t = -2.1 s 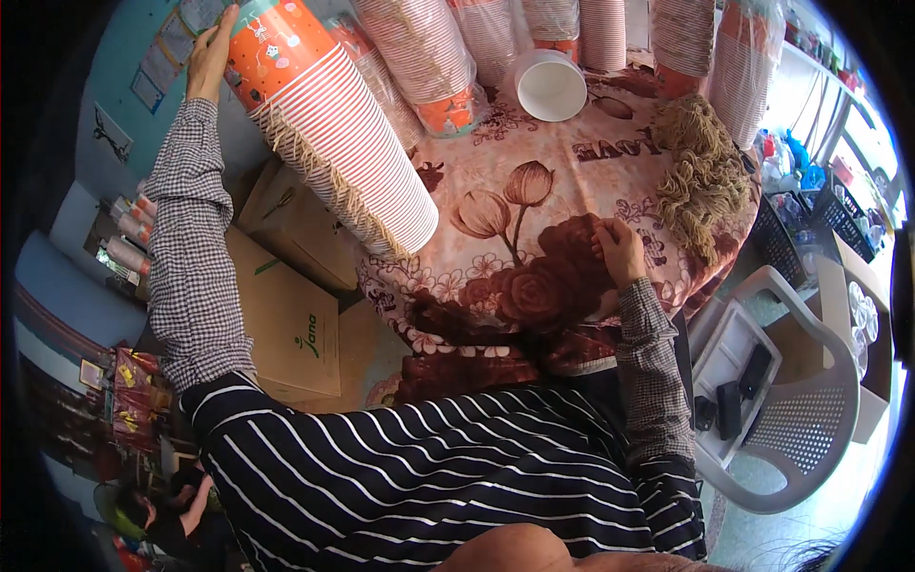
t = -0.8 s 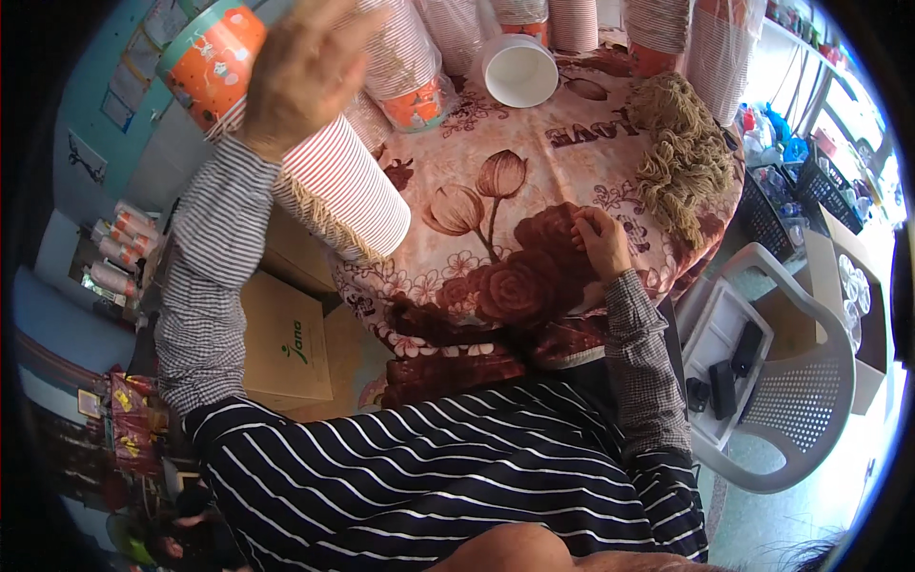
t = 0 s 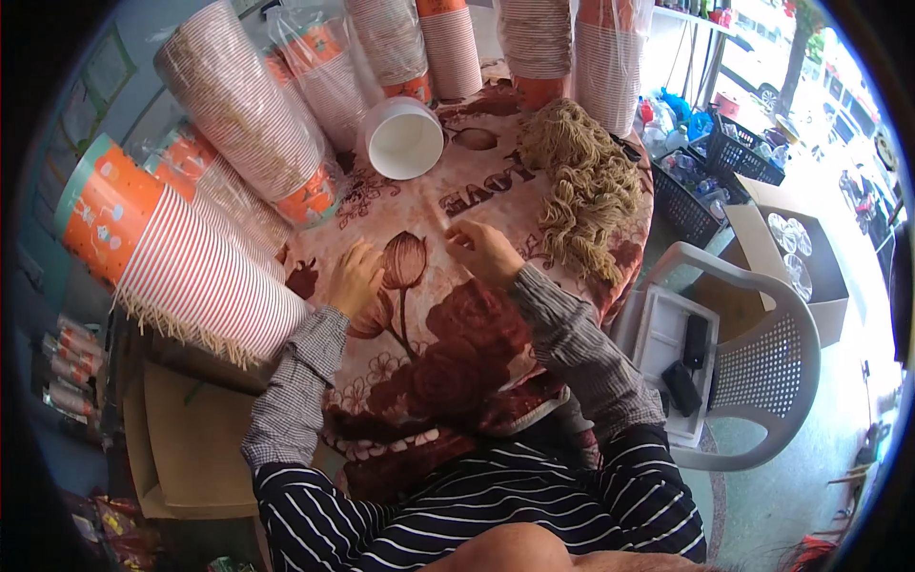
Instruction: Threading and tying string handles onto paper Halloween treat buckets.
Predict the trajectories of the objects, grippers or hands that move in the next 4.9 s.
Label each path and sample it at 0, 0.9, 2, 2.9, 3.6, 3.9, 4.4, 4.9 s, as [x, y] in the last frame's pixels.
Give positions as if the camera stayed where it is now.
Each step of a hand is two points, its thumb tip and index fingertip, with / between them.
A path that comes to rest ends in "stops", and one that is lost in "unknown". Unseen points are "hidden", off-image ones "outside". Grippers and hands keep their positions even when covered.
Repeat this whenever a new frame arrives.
orange Halloween paper bucket: [405, 144] [410, 144] [404, 168] [361, 218] [364, 205] stops
left hand: [381, 270]/[379, 252] [378, 163]/[367, 165] [377, 196]/[370, 192] [328, 251]/[320, 248] [357, 254]/[360, 244] [370, 254]/[374, 248] [378, 254]/[383, 250] [385, 256]/[389, 254]
right hand: [451, 247]/[452, 235] [439, 237]/[441, 231] [451, 219]/[455, 204] [489, 197]/[491, 189] [560, 174]/[567, 172] [558, 193]/[571, 199] [545, 203]/[548, 203] [530, 190]/[534, 184]

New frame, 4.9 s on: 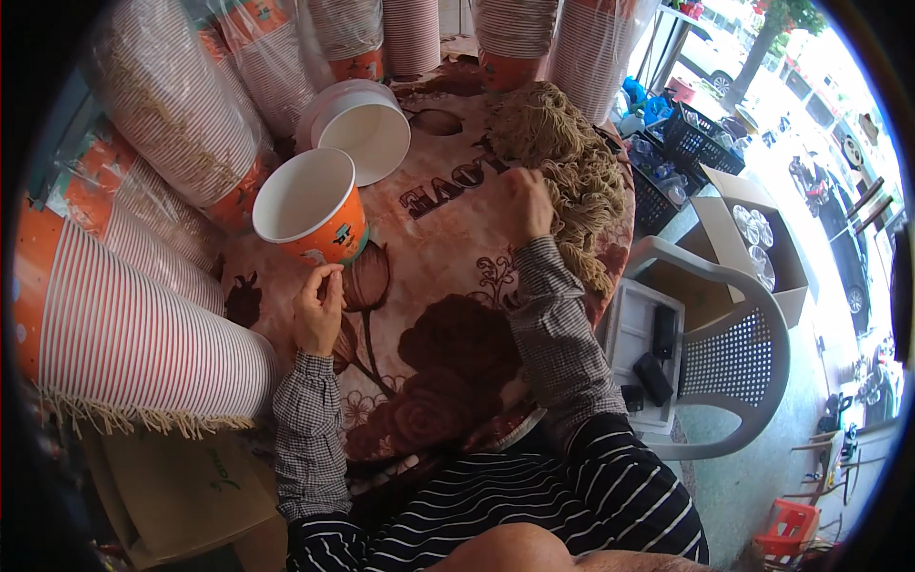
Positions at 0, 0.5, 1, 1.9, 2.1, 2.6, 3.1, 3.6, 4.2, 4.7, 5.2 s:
piece of tan twine: hidden hidden [540, 178] [359, 254] [381, 225] [404, 250] [392, 265] [391, 252] [386, 256] stops
left hand: [340, 270]/[344, 266] [342, 273]/[348, 270] [344, 273]/[349, 270] [339, 266]/[351, 261] [360, 260]/[375, 261] [385, 268]/[392, 271] [380, 272]/[388, 281] [346, 248]/[365, 269] [368, 257]/[368, 263] [369, 264]/[363, 262] [362, 262]/[357, 256]
right hand: [508, 185]/[512, 177] [543, 182]/[559, 169] [549, 180]/[556, 170] [368, 260]/[360, 250] [394, 200]/[391, 187] [380, 257]/[385, 254] [391, 250]/[392, 253] [382, 265]/[380, 261] stops

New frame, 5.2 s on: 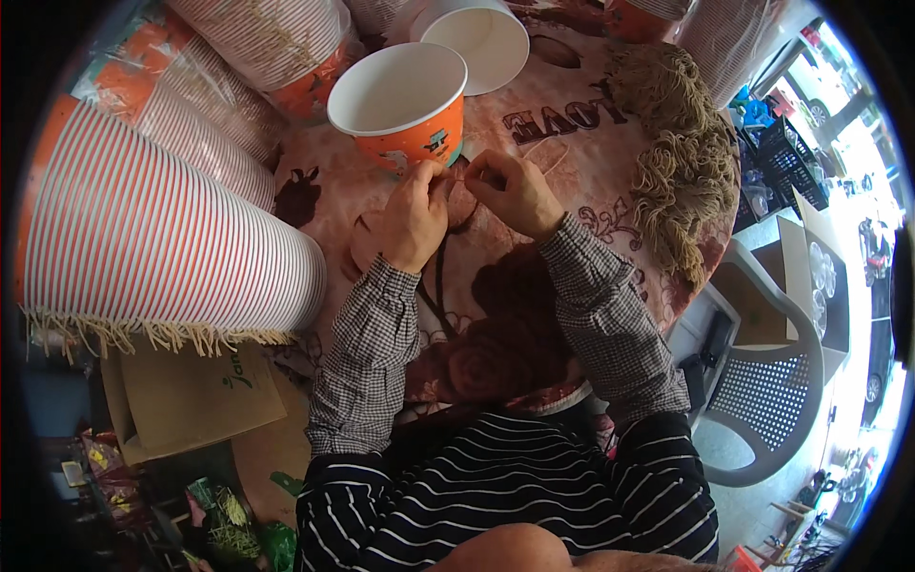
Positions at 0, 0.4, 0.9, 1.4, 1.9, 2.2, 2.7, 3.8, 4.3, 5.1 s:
orange Halloween paper bucket: [402, 107] [402, 107] [401, 110] [422, 107] [416, 124] [409, 124] [408, 124] [404, 125] [406, 127] [410, 135]
piece of tan twine: [472, 174] [475, 174] [485, 162] [470, 163] [470, 166] [460, 173] [457, 185] stops
left hand: [448, 179]/[444, 171] [442, 177]/[444, 171] [350, 140]/[345, 124] [419, 164]/[408, 157] [414, 185]/[384, 159] [409, 186]/[411, 175] [424, 182]/[416, 180] [446, 191]/[437, 188] [434, 191]/[430, 183] [451, 197]/[434, 168]
right hand: [471, 182]/[476, 177] [469, 178]/[472, 180] [483, 156]/[480, 163] [469, 166]/[471, 164] [468, 173]/[471, 164] [461, 183]/[460, 173] [457, 195]/[456, 184] [458, 199]/[457, 186] [460, 191]/[458, 185] [457, 188]/[460, 179]

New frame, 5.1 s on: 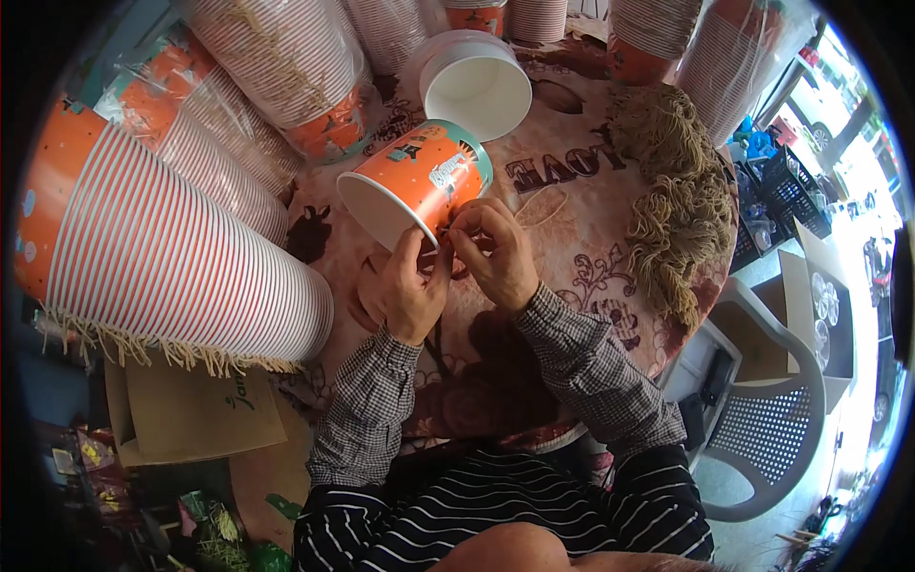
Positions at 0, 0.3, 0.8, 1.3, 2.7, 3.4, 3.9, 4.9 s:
orange Halloween paper bucket: [413, 183] [413, 181] [416, 184] [387, 185] [414, 184] [385, 193] [394, 198] [390, 201]
piece of tan twine: [457, 229] [458, 227] [454, 234] [448, 237] [484, 210] [479, 213] [481, 207] [482, 203]
left hand: [451, 243]/[435, 216] [452, 247]/[437, 217] [434, 245]/[437, 228] [426, 238]/[424, 233] [475, 219]/[477, 212] [465, 218]/[472, 207] [464, 218]/[466, 213] [463, 216]/[460, 213]
right hand: [456, 234]/[460, 226] [454, 235]/[457, 225] [455, 240]/[456, 228] [444, 253]/[445, 219] [497, 213]/[494, 201] [489, 222]/[488, 211] [489, 204]/[494, 197] [501, 202]/[503, 197]

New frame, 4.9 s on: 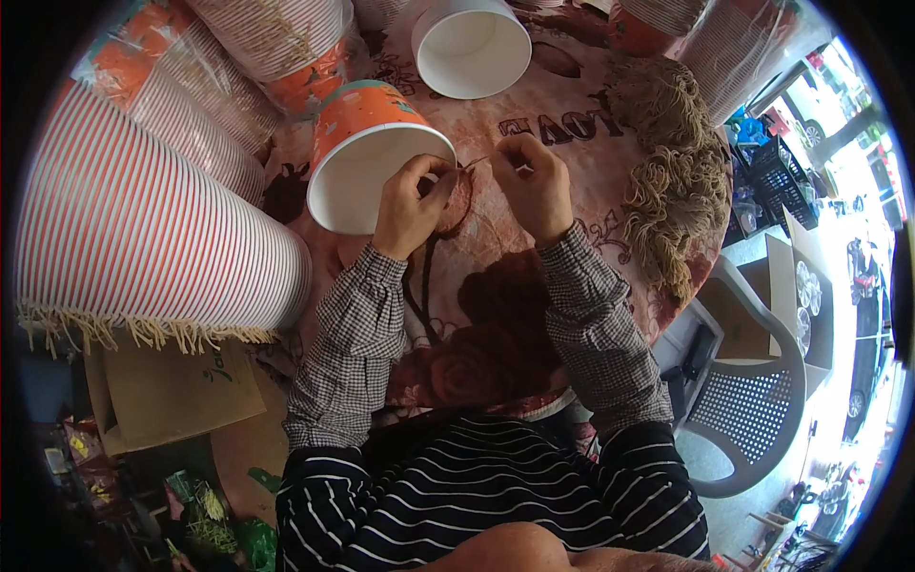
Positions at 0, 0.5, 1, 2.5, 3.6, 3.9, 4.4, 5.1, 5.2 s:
piece of tan twine: [476, 163] [467, 173] [473, 179] [467, 176] [458, 175] [461, 171] [458, 179] stops
left hand: [455, 176]/[452, 172] [462, 178]/[467, 177] [465, 186]/[466, 184] [458, 184]/[457, 177] [446, 176]/[454, 177] [448, 176]/[454, 174] [443, 175]/[448, 171] [439, 171]/[438, 171] [437, 170]/[436, 171]
right hand: [497, 163]/[500, 157] [477, 186]/[476, 177] [480, 181]/[479, 174] [478, 183]/[476, 169] [467, 186]/[465, 171] [471, 178]/[474, 168] [468, 184]/[470, 175] [470, 187]/[473, 187] [470, 189]/[472, 191]

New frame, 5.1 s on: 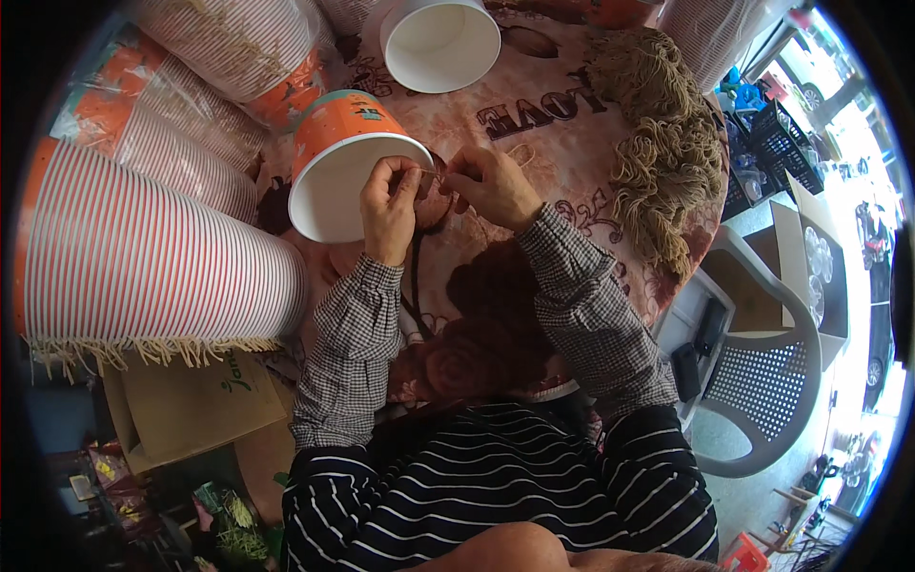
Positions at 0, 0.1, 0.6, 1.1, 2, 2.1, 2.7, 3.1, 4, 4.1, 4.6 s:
orange Halloween paper bucket: [356, 166] [357, 166] [356, 167] [348, 172] [337, 152] stops
piece of tan twine: [435, 174] [432, 174] [433, 175] [448, 160] [428, 181] [432, 187] [429, 197] [422, 217] [429, 176] [434, 167] [426, 199]
left hand: [417, 166]/[417, 166] [415, 165]/[416, 166] [408, 162]/[407, 162] [435, 172]/[409, 163] [379, 168]/[397, 152] [392, 172]/[412, 155] [415, 175]/[424, 171] [378, 166]/[386, 159] [381, 169]/[375, 163] [384, 169]/[378, 164] [370, 168]/[369, 163]
right hand: [450, 179]/[454, 178] [450, 181]/[453, 181] [450, 185]/[451, 185] [478, 157]/[478, 163] [460, 200]/[453, 205] [457, 200]/[452, 206] [452, 212]/[448, 215] [459, 246]/[453, 245] [494, 195]/[485, 200] [502, 178]/[491, 186] [475, 229]/[466, 231]

